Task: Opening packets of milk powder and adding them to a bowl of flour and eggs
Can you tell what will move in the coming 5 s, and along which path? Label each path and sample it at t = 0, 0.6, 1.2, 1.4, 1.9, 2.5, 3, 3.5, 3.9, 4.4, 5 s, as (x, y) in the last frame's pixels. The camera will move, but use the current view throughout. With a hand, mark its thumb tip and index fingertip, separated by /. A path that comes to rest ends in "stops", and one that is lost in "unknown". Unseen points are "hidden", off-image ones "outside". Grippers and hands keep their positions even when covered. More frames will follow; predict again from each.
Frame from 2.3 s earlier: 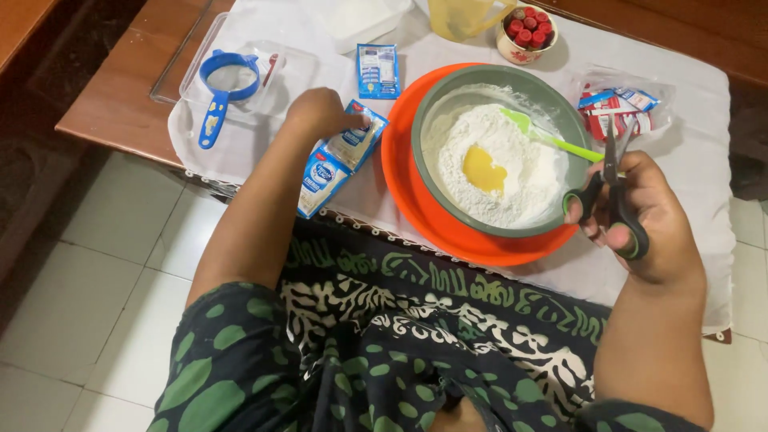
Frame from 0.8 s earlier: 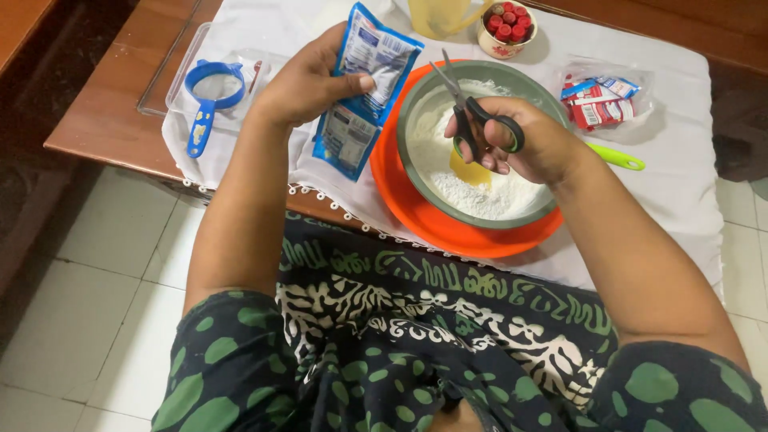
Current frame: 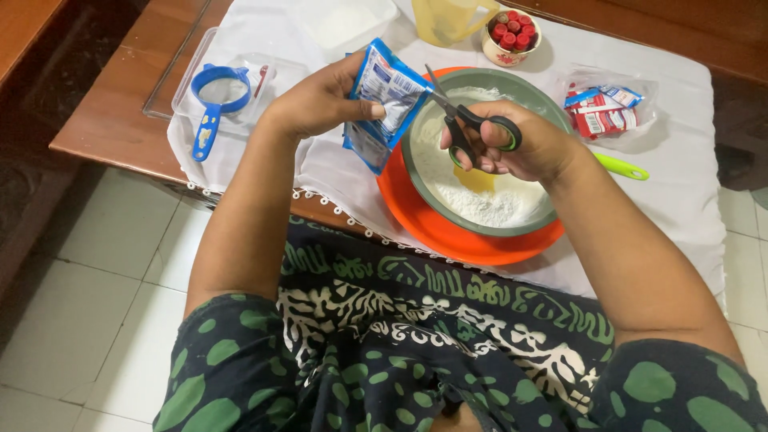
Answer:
black and green scissors: (458, 116) (434, 121) (427, 133) (425, 135) (420, 134) (415, 134) (411, 131) (735, 161) (635, 200) (605, 203) (593, 204)
strip of blue milk sachets: (382, 106) (372, 124) (371, 136) (377, 134) (370, 142) (369, 151) (369, 152) (323, 118) (336, 122) (343, 119) (349, 121)
single blue milk sachet: hidden hidden hidden hidden hidden hidden hidden hidden hidden (311, 138) (365, 146)
left hand: (383, 112)/(398, 73) (388, 95)/(384, 92) (393, 114)/(390, 114) (397, 120)/(398, 117) (396, 124)/(399, 120) (392, 140)/(393, 134) (393, 145)/(396, 139) (343, 55)/(346, 56) (359, 75)/(359, 92) (358, 71)/(343, 74) (356, 129)/(328, 110)
right hand: (490, 128)/(444, 147) (471, 132)/(431, 152) (446, 153)/(430, 157) (443, 149)/(433, 131) (432, 148)/(447, 120) (426, 152)/(440, 124) (420, 154)/(443, 119) (721, 153)/(744, 178) (610, 207)/(637, 207) (591, 208)/(610, 211) (590, 210)/(589, 203)

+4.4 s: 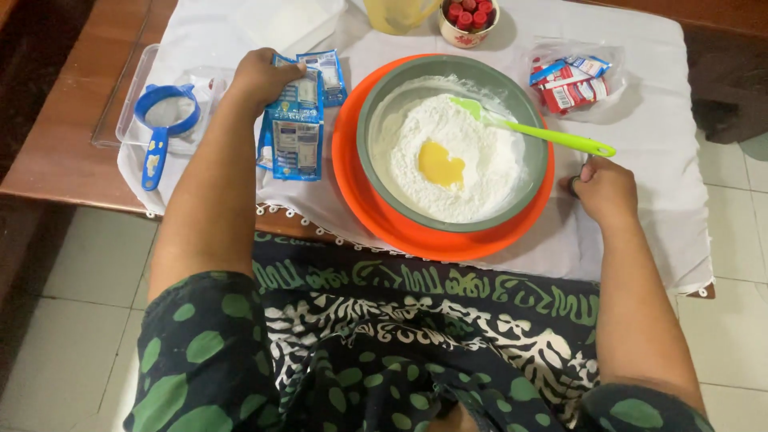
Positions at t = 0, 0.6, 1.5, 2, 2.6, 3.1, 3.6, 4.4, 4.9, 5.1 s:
black and green scissors: (581, 178) (568, 180) (572, 218) (572, 218) (572, 218) (572, 218) (572, 218) (581, 175) (609, 182) (692, 137)
single blue milk sachet: (265, 144) (317, 147) (446, 154) (455, 142) (459, 151) (456, 137) (464, 138) (441, 129) stops
left hand: (304, 66)/(289, 71) (315, 128)/(283, 110) (451, 135)/(441, 95) (464, 128)/(462, 98) (462, 123)/(450, 122) (446, 104)/(434, 110) (469, 108)/(431, 110) (439, 107)/(444, 106) (437, 111)/(444, 111) (441, 113)/(450, 111)
right hand: (571, 182)/(591, 183) (570, 184)/(569, 176) (473, 129)/(483, 116) (467, 129)/(478, 106) (474, 123)/(478, 117) (494, 102)/(502, 112) (479, 103)/(525, 119) (564, 188)/(595, 181) (609, 183)/(612, 184) (652, 157)/(667, 135)

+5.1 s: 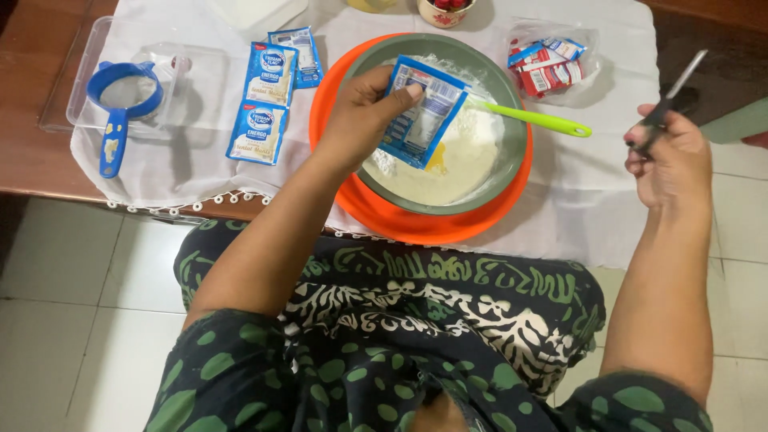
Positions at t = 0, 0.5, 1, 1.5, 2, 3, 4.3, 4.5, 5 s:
black and green scissors: (659, 114) (468, 76) (497, 75) (545, 57) (506, 136) (511, 142) (491, 137) (503, 131) (577, 62)
single blue milk sachet: (420, 113) (446, 135) (444, 124) (460, 115) (436, 105) (449, 119) (459, 144) (459, 141) (439, 126)
thin blue wrapper strip: hidden hidden hidden hidden hidden hidden hidden (507, 116) (520, 92)
left hand: (419, 89)/(428, 87) (454, 93)/(451, 94) (452, 75)/(432, 90) (440, 75)/(446, 72) (433, 67)/(438, 72) (449, 80)/(446, 94) (473, 108)/(454, 124) (471, 103)/(465, 114) (442, 85)/(437, 98)
right hand: (621, 137)/(636, 114) (465, 104)/(474, 73) (476, 96)/(501, 66) (503, 73)/(539, 40) (508, 185)/(529, 147) (509, 190)/(548, 159) (483, 178)/(471, 78) (496, 158)/(489, 66) (546, 67)/(580, 30)

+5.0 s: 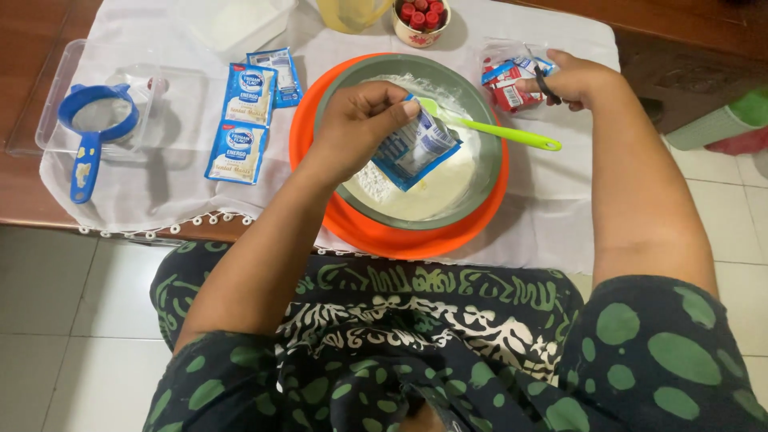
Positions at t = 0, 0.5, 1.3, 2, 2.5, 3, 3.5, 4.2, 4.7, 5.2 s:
black and green scissors: (544, 82) (579, 46) (544, 183) stops
thin blue wrapper strip: (497, 103) (507, 81) stops
left hand: (416, 105)/(412, 118) (415, 104)/(411, 117) (400, 107)/(395, 118) (394, 113)/(388, 119) (416, 130)/(415, 124) (403, 125)/(407, 122) (417, 129)/(416, 117) (412, 139)/(420, 134) (399, 144)/(413, 135) (400, 146)/(416, 141)
right hand: (517, 85)/(547, 50) (558, 35)/(567, 45) (555, 176)/(559, 169) (424, 157)/(417, 154) (432, 131)/(434, 125) (442, 127)/(429, 123) (438, 125)/(439, 124) (426, 148)/(426, 132) (428, 146)/(423, 130) (430, 143)/(431, 137)

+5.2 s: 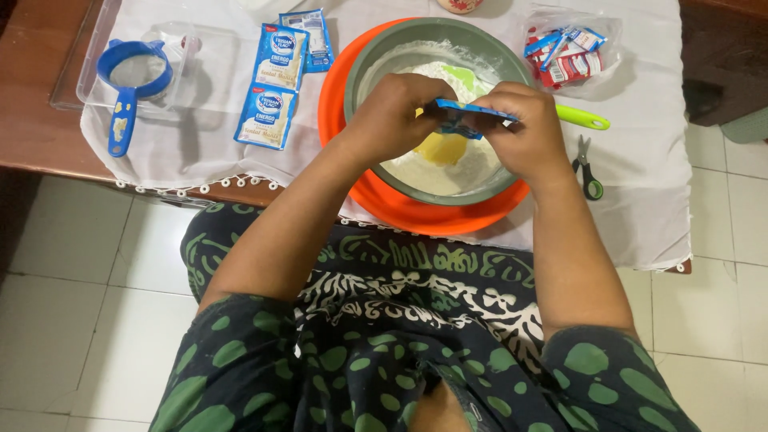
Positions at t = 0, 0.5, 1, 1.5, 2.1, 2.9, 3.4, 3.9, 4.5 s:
single blue milk sachet: (466, 118) (471, 119) (471, 122) (471, 122) (467, 116) (464, 112) (463, 116) (465, 104) (478, 96)
left hand: (436, 117)/(454, 112) (444, 119)/(459, 113) (442, 119)/(461, 107) (443, 115)/(457, 117) (440, 114)/(454, 111) (445, 119)/(461, 102) (443, 119)/(459, 104) (450, 99)/(463, 86) (457, 93)/(469, 86)
right hand: (467, 115)/(470, 108) (458, 118)/(466, 121) (462, 118)/(471, 126) (461, 123)/(467, 122) (486, 121)/(474, 110) (471, 119)/(474, 110) (468, 116)/(469, 106) (472, 102)/(473, 91) (459, 94)/(481, 101)

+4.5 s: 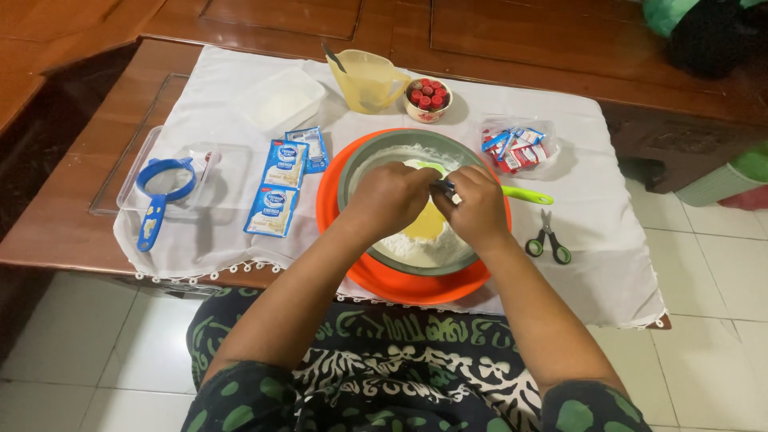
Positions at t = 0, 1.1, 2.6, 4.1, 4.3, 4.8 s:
single blue milk sachet: (442, 187) (428, 188) (421, 167) (420, 189) (423, 186) (427, 192)
left hand: (425, 186)/(433, 181) (424, 164)/(441, 154) (417, 149)/(430, 147) (409, 178)/(430, 177) (411, 172)/(434, 167) (415, 177)/(426, 169)
right hand: (427, 186)/(446, 190) (424, 171)/(432, 169) (426, 178)/(436, 180) (420, 191)/(427, 190) (418, 187)/(430, 190) (413, 184)/(427, 182)

